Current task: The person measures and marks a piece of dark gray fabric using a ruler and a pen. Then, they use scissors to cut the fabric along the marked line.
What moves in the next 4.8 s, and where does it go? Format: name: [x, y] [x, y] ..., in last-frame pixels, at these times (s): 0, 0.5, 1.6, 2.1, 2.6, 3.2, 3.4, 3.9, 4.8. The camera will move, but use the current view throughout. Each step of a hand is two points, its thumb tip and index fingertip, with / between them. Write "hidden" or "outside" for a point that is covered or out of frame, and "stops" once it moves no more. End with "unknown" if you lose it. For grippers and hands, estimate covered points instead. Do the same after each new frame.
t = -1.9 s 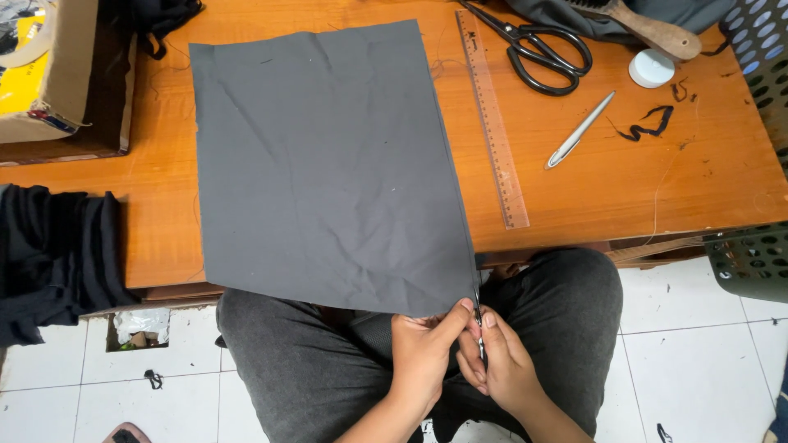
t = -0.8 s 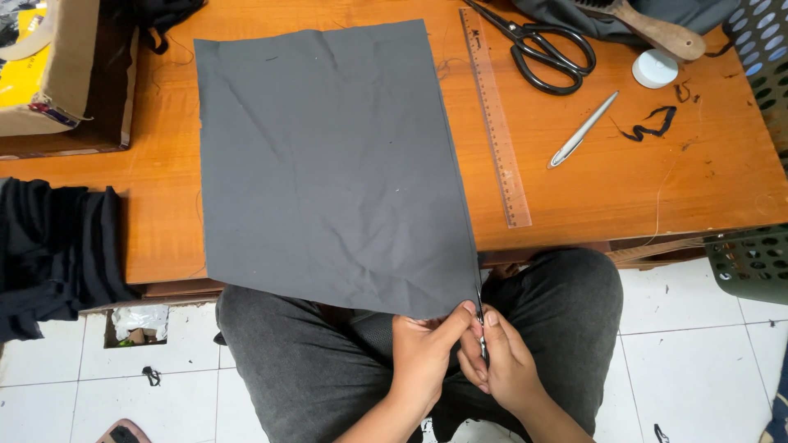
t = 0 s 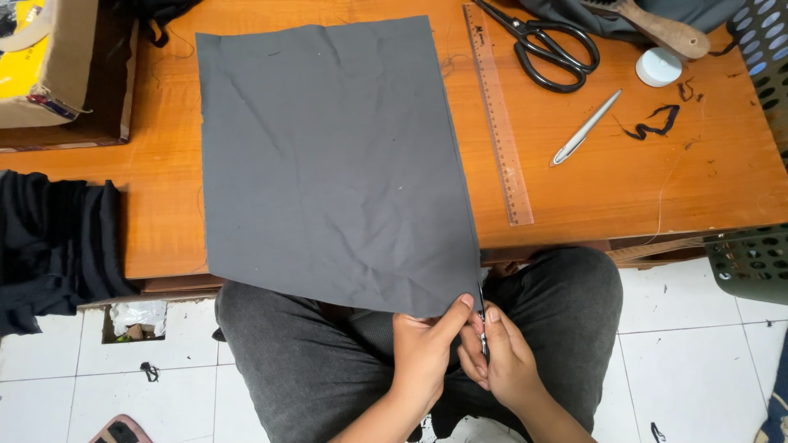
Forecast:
left hand: [470, 297]/[471, 322] [471, 295]/[473, 327] [470, 300]/[464, 334] [472, 302]/[466, 342] [474, 305]/[465, 346] [471, 303]/[466, 340] [471, 304]/[463, 335] [468, 304]/[460, 335] [468, 307]/[465, 342]
right hand: [489, 310]/[471, 340] [488, 309]/[471, 341] [487, 308]/[472, 340] [488, 306]/[477, 357] [488, 304]/[478, 355] [490, 304]/[478, 352] [489, 304]/[476, 351] [487, 304]/[471, 341] [485, 304]/[472, 349]

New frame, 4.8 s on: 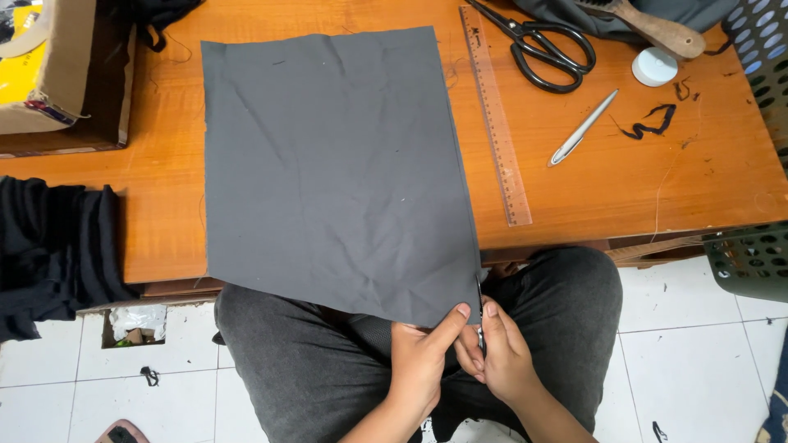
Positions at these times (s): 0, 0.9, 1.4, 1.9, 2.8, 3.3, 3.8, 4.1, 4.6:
right hand: [485, 304]/[471, 350] [486, 304]/[475, 351] [488, 303]/[470, 344] [488, 303]/[470, 341] [489, 300]/[451, 316] [490, 299]/[451, 314] [490, 300]/[452, 313] [491, 297]/[452, 303] [490, 297]/[454, 311]

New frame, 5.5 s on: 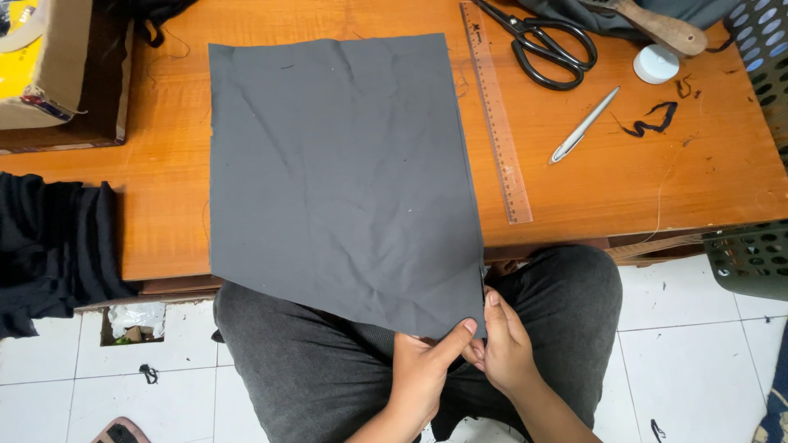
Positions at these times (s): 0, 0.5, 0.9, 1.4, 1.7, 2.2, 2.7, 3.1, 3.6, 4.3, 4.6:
left hand: [473, 322]/[475, 346] [473, 325]/[475, 347] [472, 327]/[473, 336] [475, 329]/[470, 323] [477, 329]/[476, 329] [476, 332]/[476, 334] [475, 333]/[473, 328] [476, 334]/[472, 319] [477, 335]/[468, 315] [481, 338]/[465, 304] [480, 338]/[461, 300]
right hand: [490, 295]/[458, 305] [490, 293]/[462, 307] [491, 293]/[461, 303] [492, 292]/[458, 302] [492, 289]/[458, 301] [494, 291]/[459, 301] [494, 290]/[460, 298] [495, 289]/[462, 301] [497, 290]/[460, 295] [498, 285]/[462, 290] [501, 286]/[463, 287]

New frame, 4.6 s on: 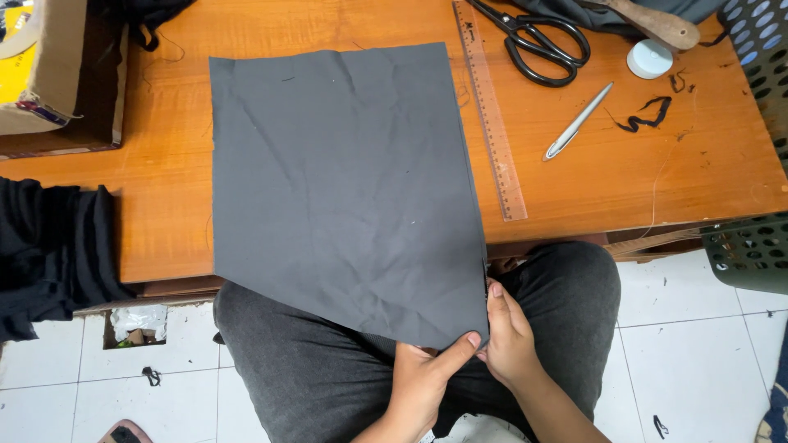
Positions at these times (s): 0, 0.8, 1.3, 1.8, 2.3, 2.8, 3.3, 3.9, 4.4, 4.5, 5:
dark gray fabric piece: [341, 190] [343, 191] [343, 193] [344, 194] [345, 194] [345, 196] [348, 198] [348, 201] stops
left hand: [475, 335]/[457, 299] [477, 338]/[468, 315] [476, 340]/[464, 312] [477, 342]/[460, 307] [478, 344]/[458, 304] [477, 345]/[459, 307] [477, 347]/[455, 306] [478, 350]/[457, 309] [479, 354]/[454, 307] stops
right hand: [497, 284]/[460, 286] [493, 283]/[458, 292] [494, 281]/[457, 289] [496, 281]/[460, 279] [498, 281]/[462, 275] stops

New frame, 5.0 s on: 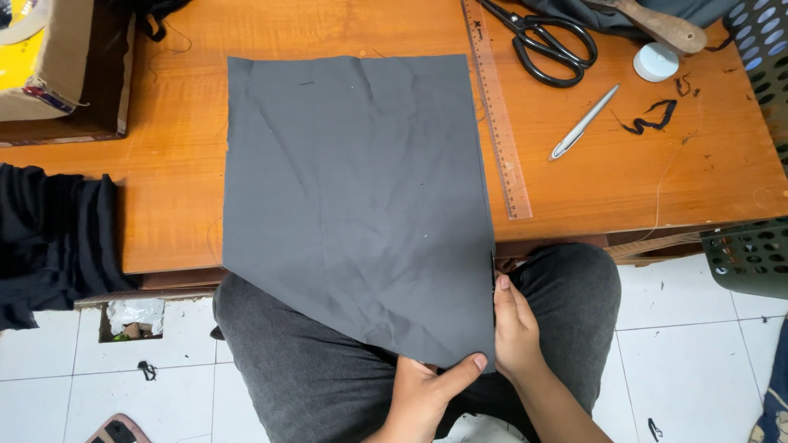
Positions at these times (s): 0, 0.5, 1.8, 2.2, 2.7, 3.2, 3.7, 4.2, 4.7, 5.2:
dark gray fabric piece: [356, 199] [354, 201] [358, 208] [358, 210] [360, 213] [360, 215] [361, 216] [361, 218] [360, 198] [349, 177]
small thread snips: [494, 285] [494, 284] [495, 284] [495, 283] [497, 283] [497, 285] [497, 285] [498, 287] [495, 319] [478, 320]
left hand: [482, 355]/[457, 307] [483, 357]/[458, 308] [483, 367]/[457, 316] [483, 368]/[460, 318] [484, 371]/[463, 326] [483, 373]/[459, 323] [483, 375]/[458, 320] [483, 376]/[458, 325] [460, 349]/[465, 351] [439, 191]/[432, 135]
right hand: [505, 277]/[469, 269] [505, 276]/[470, 270] [504, 277]/[467, 274] [504, 275]/[468, 271] [507, 274]/[471, 266] [508, 274]/[472, 265] [508, 274]/[470, 262] [509, 275]/[475, 271] [498, 298]/[487, 318] [471, 306]/[467, 318]

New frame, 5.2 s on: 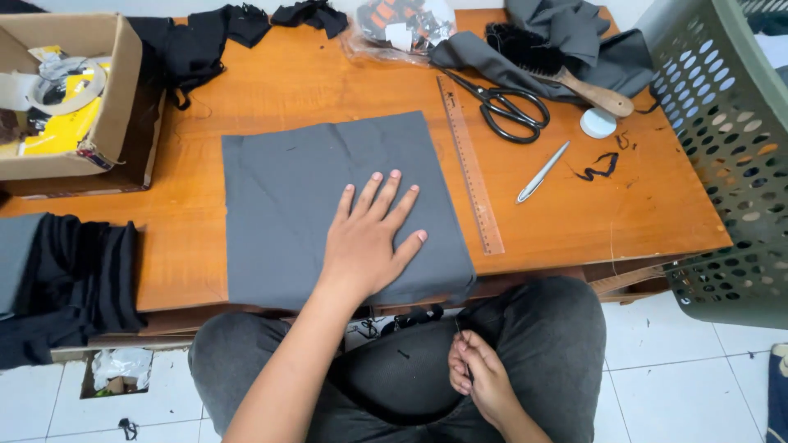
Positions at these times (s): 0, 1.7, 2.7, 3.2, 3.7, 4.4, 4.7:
dark gray fabric piece: [345, 224] [313, 260] [311, 271] [314, 273] stops
small thread snips: [465, 354] [478, 338] [449, 311] [457, 326] stops
left hand: [422, 233]/[415, 187] [427, 333]/[422, 327] [429, 361]/[403, 326] unknown
right hand: [459, 341]/[455, 352] [490, 339]/[470, 358] [431, 284]/[406, 290] [460, 303]/[432, 310] [464, 307]/[431, 312] stops

